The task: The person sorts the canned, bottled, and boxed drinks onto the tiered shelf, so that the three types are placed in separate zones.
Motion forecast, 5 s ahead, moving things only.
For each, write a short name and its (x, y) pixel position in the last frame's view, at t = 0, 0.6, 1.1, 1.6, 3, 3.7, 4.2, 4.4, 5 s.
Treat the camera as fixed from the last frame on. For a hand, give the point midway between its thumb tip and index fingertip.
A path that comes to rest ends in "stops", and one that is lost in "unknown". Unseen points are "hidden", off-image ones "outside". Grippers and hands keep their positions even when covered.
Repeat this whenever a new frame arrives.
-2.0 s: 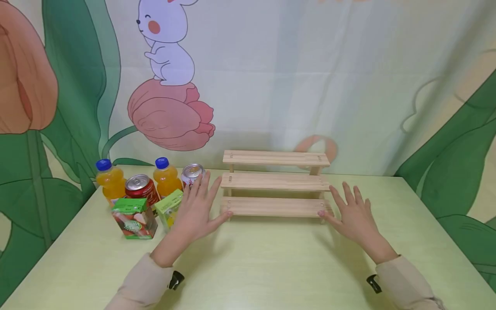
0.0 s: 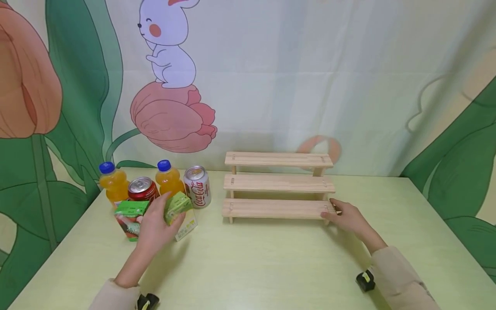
light green and yellow juice box: (182, 215) (181, 215) (183, 216) (190, 208) (229, 173) (253, 163) (263, 158) (267, 155) (273, 145)
left hand: (183, 199) (179, 203) (181, 203) (187, 196) (223, 164) (244, 156) (255, 150) (260, 147) (266, 135)

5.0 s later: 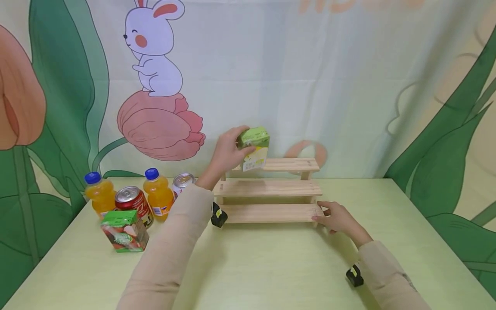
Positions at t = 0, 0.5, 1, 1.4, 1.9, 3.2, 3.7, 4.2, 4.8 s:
light green and yellow juice box: (255, 149) (268, 139) (277, 139) (285, 144) stops
left hand: (253, 140) (265, 130) (275, 131) (281, 135) (283, 139) (279, 138) (277, 138) (275, 139) (270, 145)

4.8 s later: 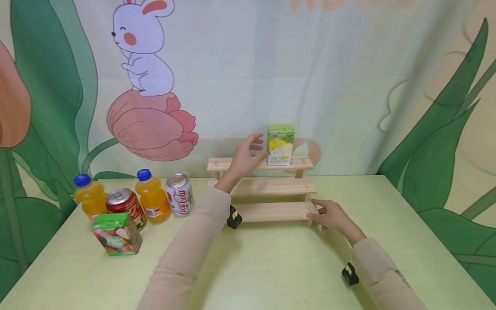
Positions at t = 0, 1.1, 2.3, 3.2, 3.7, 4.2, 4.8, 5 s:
left hand: (264, 144) (263, 161) (254, 175) (250, 181) (245, 188) (235, 191) (225, 190) (221, 189)

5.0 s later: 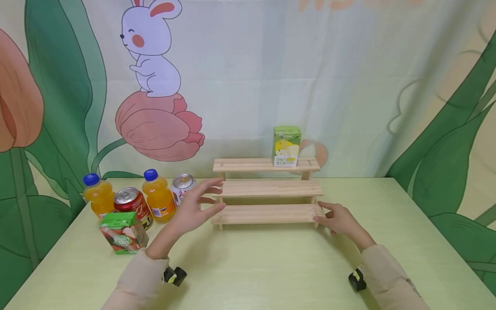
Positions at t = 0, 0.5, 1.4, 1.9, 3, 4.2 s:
left hand: (226, 190) (217, 188) (198, 190) (187, 192) (162, 191) (149, 196)

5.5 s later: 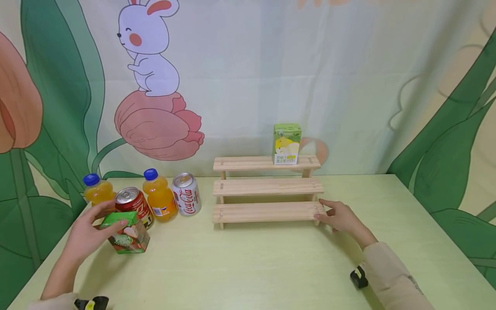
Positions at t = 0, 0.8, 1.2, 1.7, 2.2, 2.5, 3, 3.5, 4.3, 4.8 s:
green and red juice box: (126, 232) (126, 234) (126, 236) (122, 238) (122, 238) (124, 237) (132, 235) (142, 226) (163, 209) (174, 199)
left hand: (132, 205) (135, 215) (134, 217) (134, 215) (134, 215) (135, 216) (142, 214) (148, 209) (163, 193) (173, 184)
right hand: (312, 203) (312, 203) (312, 203) (312, 200) (313, 191) stops

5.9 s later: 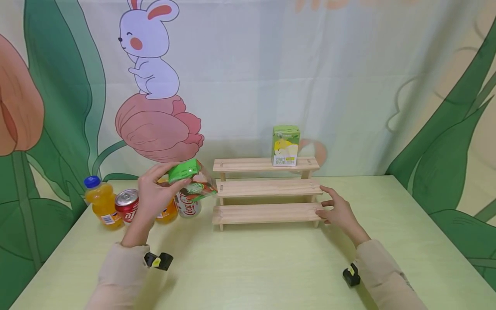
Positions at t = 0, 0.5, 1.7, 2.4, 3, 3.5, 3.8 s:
green and red juice box: (192, 180) (202, 176) (215, 168) (227, 164) (235, 161) (239, 155) (239, 152)
left hand: (190, 169) (199, 166) (211, 158) (224, 155) (232, 151) (237, 147) (238, 144)

